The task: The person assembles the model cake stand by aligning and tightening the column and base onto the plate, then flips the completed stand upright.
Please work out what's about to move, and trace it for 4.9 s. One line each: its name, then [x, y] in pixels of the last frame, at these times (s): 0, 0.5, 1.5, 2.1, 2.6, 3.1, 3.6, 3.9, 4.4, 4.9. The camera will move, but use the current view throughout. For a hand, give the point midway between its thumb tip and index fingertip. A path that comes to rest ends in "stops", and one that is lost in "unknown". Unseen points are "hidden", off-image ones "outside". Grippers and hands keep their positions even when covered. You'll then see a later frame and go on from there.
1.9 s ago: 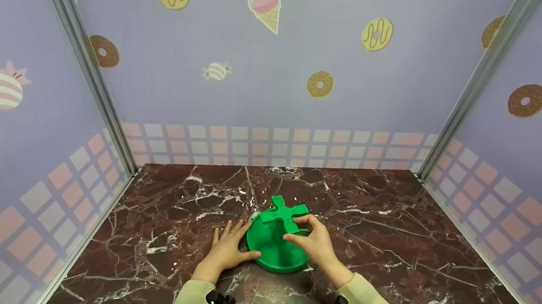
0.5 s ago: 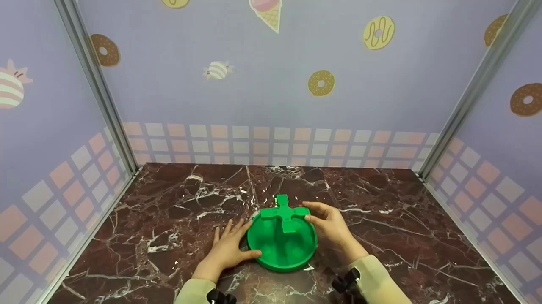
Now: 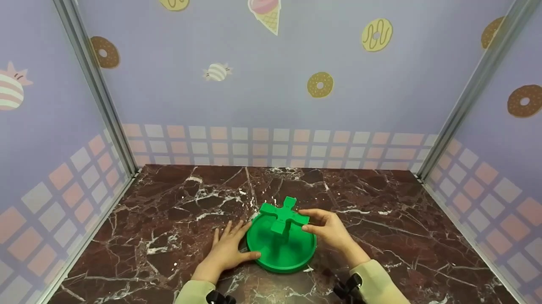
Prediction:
right hand: [297, 216] [292, 221] [287, 222] [300, 203] [299, 209] [298, 217] [292, 222] [288, 225] [283, 227] [302, 203]

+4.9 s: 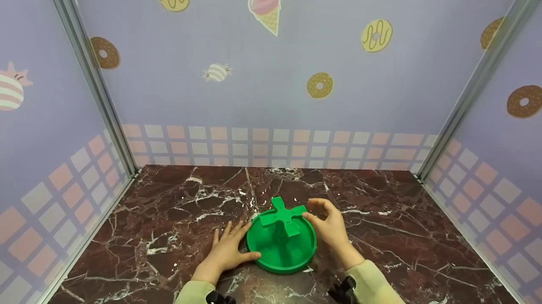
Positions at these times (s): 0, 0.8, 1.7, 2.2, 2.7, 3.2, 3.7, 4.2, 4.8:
right hand: [302, 203] [300, 210] [295, 221] [291, 225] [285, 228] [284, 228] [301, 204] [298, 210] [297, 212]

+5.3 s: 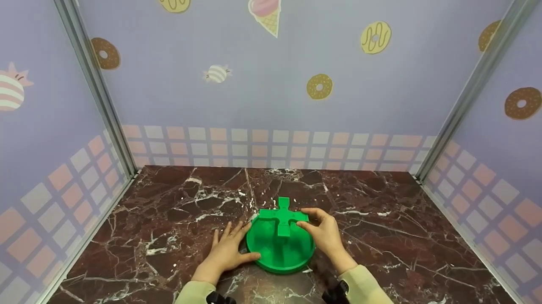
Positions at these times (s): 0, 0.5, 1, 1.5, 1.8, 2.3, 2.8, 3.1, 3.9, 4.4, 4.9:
green cross-shaped stand base: [284, 215] [283, 215] [284, 215] [284, 216] [284, 216] [284, 216] [284, 216] [284, 216] [286, 188] [287, 181] [281, 174]
round green cake stand plate: [280, 245] [280, 245] [280, 245] [280, 245] [280, 245] [280, 245] [280, 245] [281, 245] [283, 226] [286, 217] [283, 211]
right hand: [296, 213] [296, 213] [296, 213] [304, 216] [304, 231] [305, 240] [304, 240] [305, 240] [310, 221] [316, 212] [313, 212]

